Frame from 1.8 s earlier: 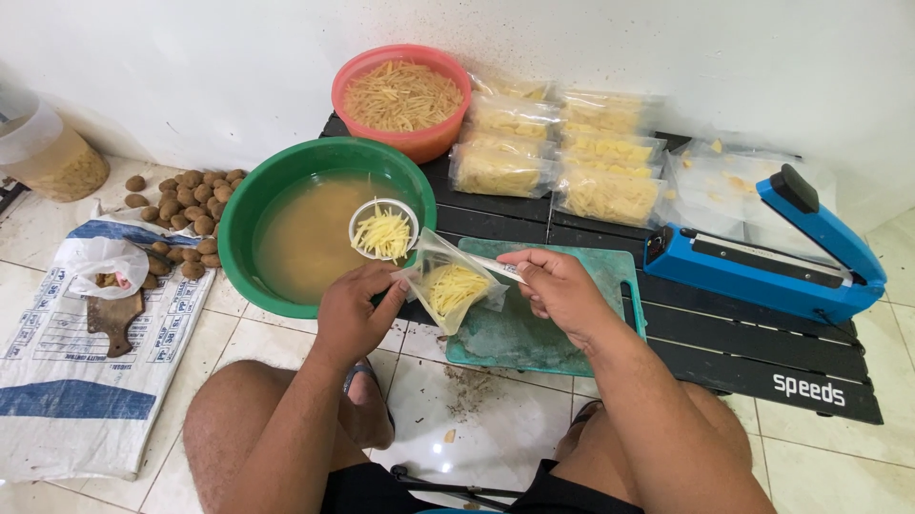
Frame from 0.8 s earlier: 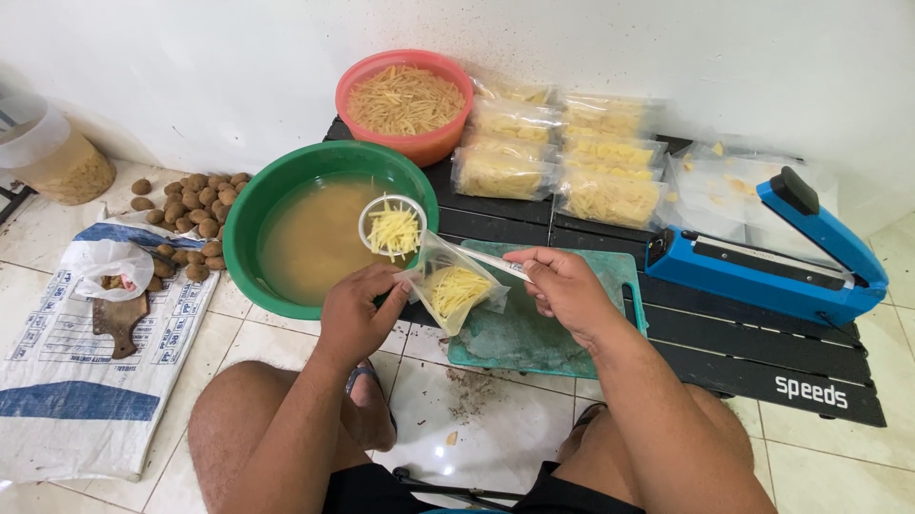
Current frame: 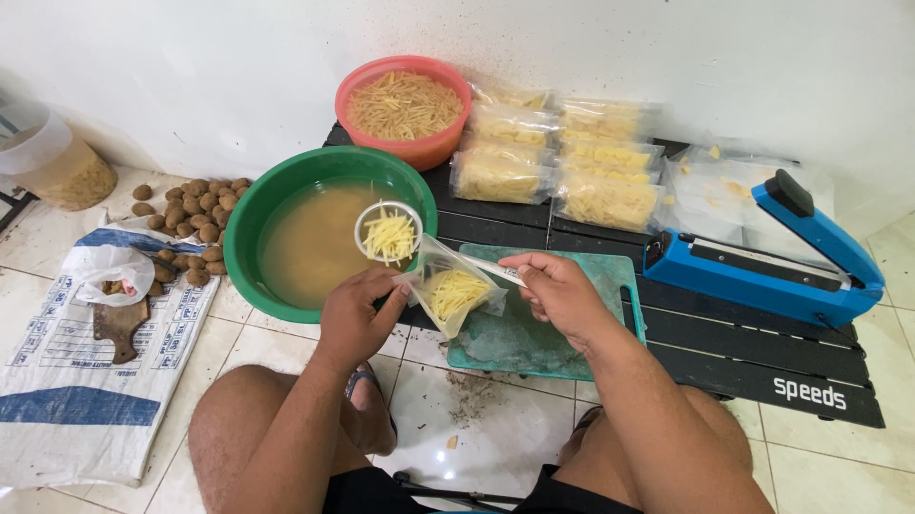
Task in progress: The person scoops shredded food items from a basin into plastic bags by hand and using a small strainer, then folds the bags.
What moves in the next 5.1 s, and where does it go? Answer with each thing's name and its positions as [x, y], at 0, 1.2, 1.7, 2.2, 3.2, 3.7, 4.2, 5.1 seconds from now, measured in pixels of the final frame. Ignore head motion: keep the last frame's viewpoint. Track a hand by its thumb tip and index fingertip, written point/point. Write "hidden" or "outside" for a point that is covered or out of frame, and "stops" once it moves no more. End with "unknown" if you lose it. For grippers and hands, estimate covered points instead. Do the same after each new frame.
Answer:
small metal strainer: [390, 233] [392, 213] [402, 208] [401, 263] [393, 284] [401, 282] [423, 251] [377, 203]
clear plastic bag of shredded potato: [453, 290] [452, 285] [455, 280] [443, 285] [453, 273] [457, 273] stops
left hand: [409, 284]/[409, 290] [405, 282]/[406, 291] [402, 279]/[401, 278] [402, 275]/[406, 275] [402, 268]/[407, 269] [402, 263]/[416, 266] [410, 265]/[417, 271] [409, 273]/[421, 278]
right hand: [523, 270]/[501, 262] [534, 263]/[511, 251] [660, 278]/[620, 264] [669, 325]/[633, 302] [632, 342]/[593, 304] [638, 330]/[605, 308] [678, 316]/[639, 291] [497, 207]/[487, 206]

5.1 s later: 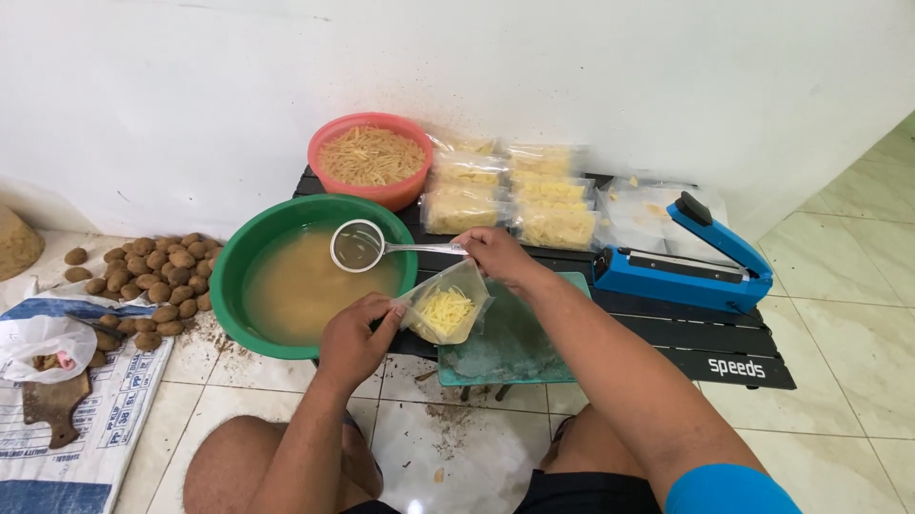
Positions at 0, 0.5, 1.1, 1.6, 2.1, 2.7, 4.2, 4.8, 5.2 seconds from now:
clear plastic bag of shredded potato: [445, 306] [448, 305] [456, 293] [497, 304] [493, 308] [494, 301] [489, 288] [488, 289] [481, 305]
left hand: [397, 307]/[407, 311] [399, 307]/[407, 307] [396, 291]/[409, 297] [443, 290]/[457, 297] [440, 292]/[457, 295] [450, 284]/[468, 285] [433, 294]/[453, 291] [430, 299]/[449, 290] [430, 321]/[444, 316]
right hand: [465, 242]/[455, 242] [501, 239]/[486, 234] [512, 283]/[507, 291] [539, 303]/[538, 313] [551, 288]/[543, 297] [544, 318]/[542, 306] [543, 307]/[534, 308] [546, 306]/[538, 303] [526, 330]/[521, 325]

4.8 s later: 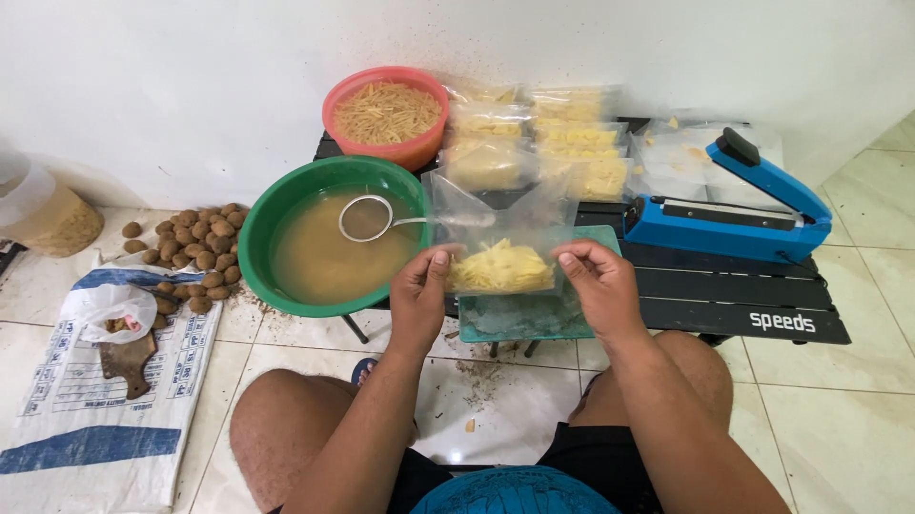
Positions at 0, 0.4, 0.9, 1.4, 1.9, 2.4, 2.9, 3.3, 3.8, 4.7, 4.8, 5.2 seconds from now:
clear plastic bag of shredded potato: [499, 241] [496, 258] [501, 245] [501, 258] [498, 257] [494, 273] [490, 280] [495, 269] [485, 276] [510, 273] [510, 274] [508, 265]
left hand: [438, 253]/[458, 244] [443, 277]/[458, 271] [442, 273]/[456, 263] [450, 280]/[466, 269] [448, 277]/[464, 268] [455, 286]/[465, 274] [453, 290]/[463, 280] [444, 275]/[458, 267] [450, 276]/[466, 269] [477, 282]/[482, 264] [471, 279]/[479, 272] [460, 274]/[466, 274]
right hand: [562, 256]/[554, 254] [545, 283]/[540, 278] [564, 265]/[556, 263] [558, 278]/[547, 276] [554, 276]/[545, 274] [541, 289]/[532, 281] [533, 296]/[526, 282] [554, 268]/[546, 267] [512, 280]/[514, 289] [543, 278]/[537, 268] [544, 274]/[537, 271] [552, 271]/[548, 270]

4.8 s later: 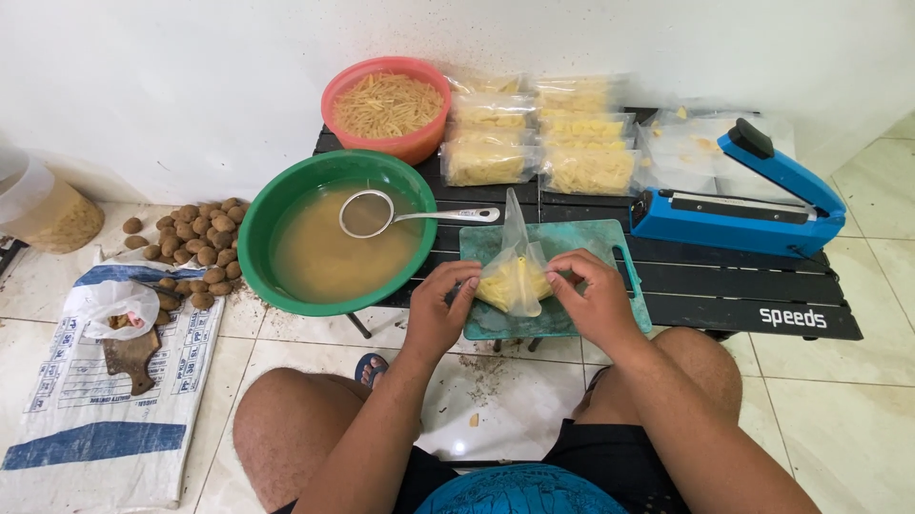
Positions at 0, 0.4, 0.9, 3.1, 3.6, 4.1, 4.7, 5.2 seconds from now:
clear plastic bag of shredded potato: [515, 273] [512, 264] [511, 261] [488, 265] [534, 219] [542, 238] [538, 241] [526, 245]
right hand: [549, 273]/[543, 269] [558, 270]/[554, 268] [558, 266]/[553, 264] [549, 264]/[547, 261] [580, 230]/[580, 231] [583, 250]/[583, 250] [584, 260]/[586, 259] [573, 259]/[568, 259]

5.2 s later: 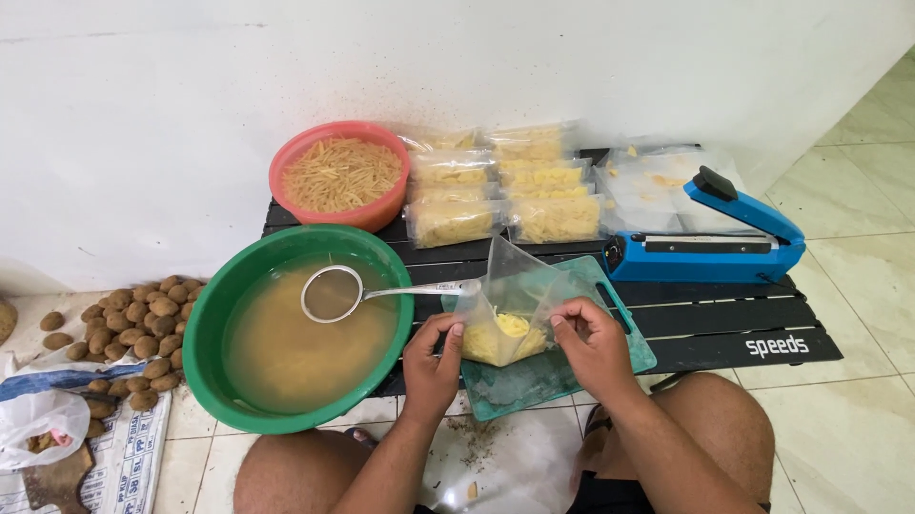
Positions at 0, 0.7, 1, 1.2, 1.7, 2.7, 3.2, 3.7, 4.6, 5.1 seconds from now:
small metal strainer: [332, 294] [332, 294] [332, 294] [332, 294] [332, 294] [322, 290] [323, 258] [328, 326] [339, 340] [301, 359]
clear plastic bag of shredded potato: [505, 313] [512, 309] [511, 315] [505, 315] [492, 356] [497, 336] stops
left hand: [455, 325]/[468, 323] [467, 335]/[473, 325] [469, 335]/[476, 324] [466, 337]/[473, 326] [457, 341]/[470, 342] [450, 345]/[464, 335] stops
right hand: [553, 321]/[548, 321] [558, 315]/[556, 314] [553, 323]/[551, 320] [560, 319]/[552, 296] [437, 319]/[426, 305] [438, 271]/[439, 270] [442, 251]/[416, 245] [447, 274]/[427, 275] [450, 281]/[434, 293] [430, 287]/[415, 296]

